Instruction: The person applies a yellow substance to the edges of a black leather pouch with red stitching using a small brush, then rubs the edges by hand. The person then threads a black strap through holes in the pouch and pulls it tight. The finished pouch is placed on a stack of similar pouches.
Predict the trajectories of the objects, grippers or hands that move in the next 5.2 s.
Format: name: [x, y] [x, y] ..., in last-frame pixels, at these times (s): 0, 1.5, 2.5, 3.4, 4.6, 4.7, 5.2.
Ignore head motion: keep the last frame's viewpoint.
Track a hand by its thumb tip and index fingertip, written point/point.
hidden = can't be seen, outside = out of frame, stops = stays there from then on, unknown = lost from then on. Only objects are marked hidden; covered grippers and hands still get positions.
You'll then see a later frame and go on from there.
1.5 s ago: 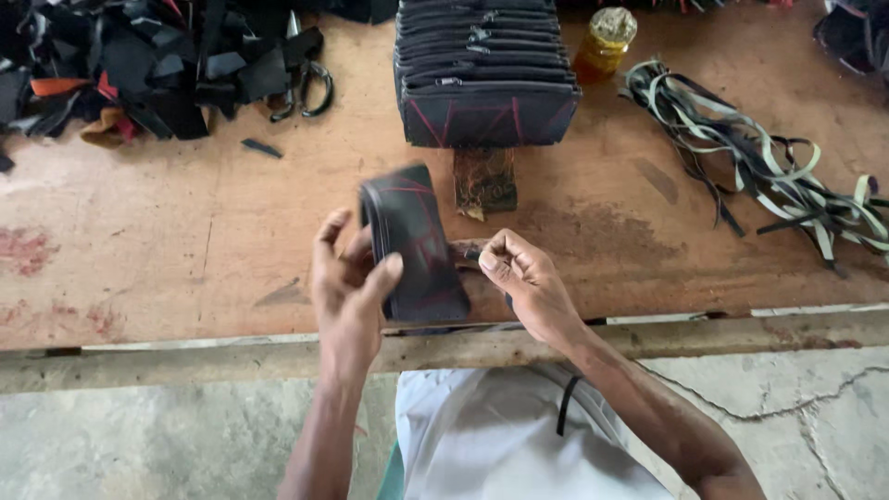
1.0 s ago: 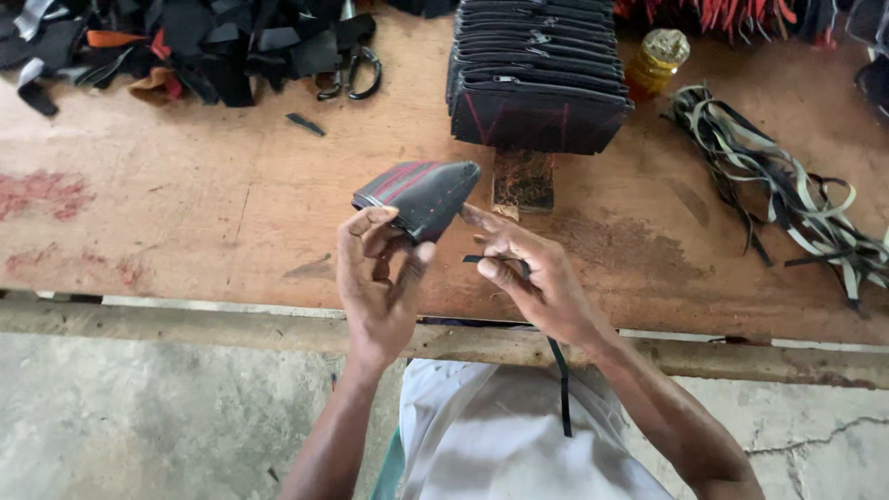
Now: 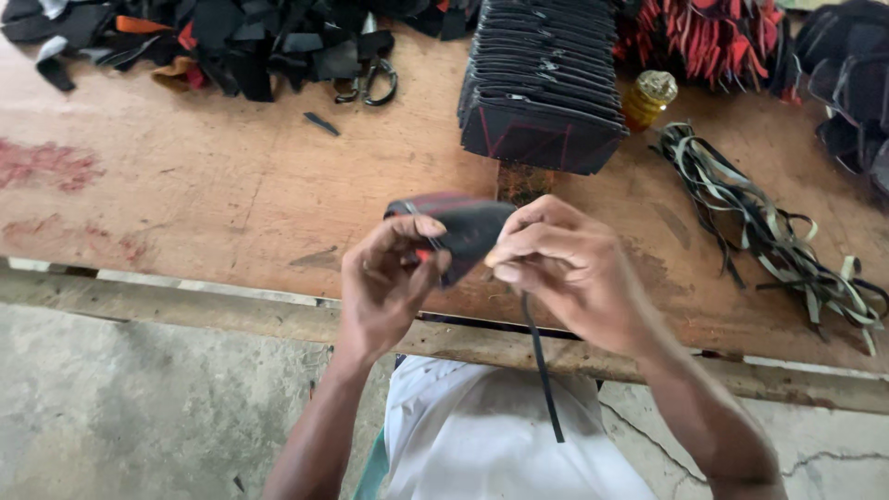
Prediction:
black leather pouch with red stitching: [458, 226] [443, 200] [467, 190] [470, 188] [466, 190] stops
thin black strap: [535, 333] [475, 273] [484, 262] [508, 264] [576, 246] [577, 237] [577, 224]
left hand: [440, 257]/[435, 231] [459, 227]/[442, 178] [476, 232]/[461, 171] [478, 241]/[471, 183] [488, 238]/[474, 205] [479, 237]/[466, 206] [468, 238]/[454, 213]
right hand: [507, 271]/[499, 269] [469, 231]/[477, 216] [487, 225]/[491, 208] [503, 234]/[493, 214] [530, 210]/[554, 192] [526, 204]/[551, 184] [532, 194]/[541, 187]

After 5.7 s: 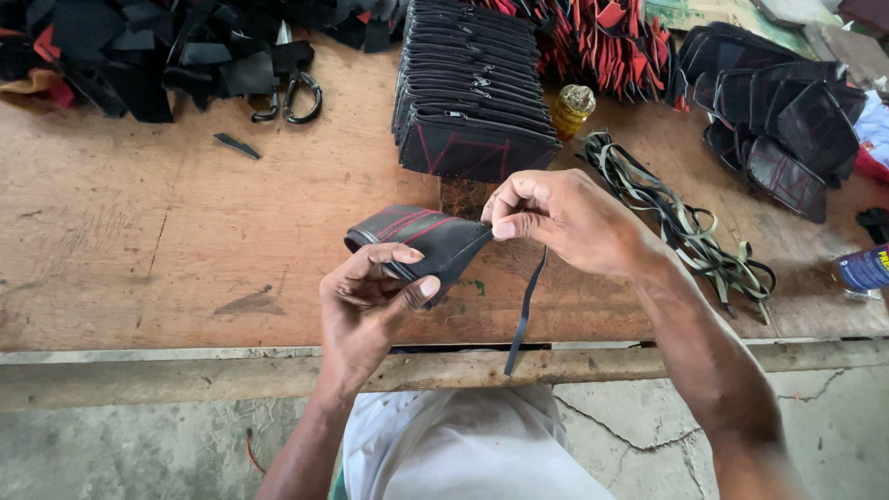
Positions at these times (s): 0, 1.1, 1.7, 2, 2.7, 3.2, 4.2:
black leather pouch with red stitching: [424, 242] [422, 243] [416, 242] [415, 241] [411, 240] [404, 241] [384, 263]
thin black strap: [542, 261] [544, 261] [531, 250] [529, 247] [525, 242] [515, 240] [486, 275]
left hand: [431, 284]/[418, 260] [423, 286]/[408, 263] [419, 285]/[404, 264] [415, 283]/[398, 260] [406, 279]/[388, 253] [402, 278]/[382, 254] [430, 306]/[408, 263]
right hand: [494, 230]/[502, 228] [494, 245]/[503, 236] [485, 236]/[484, 230] [477, 234]/[477, 229] [471, 226]/[473, 221] [461, 220]/[466, 221] [448, 271]/[451, 264]

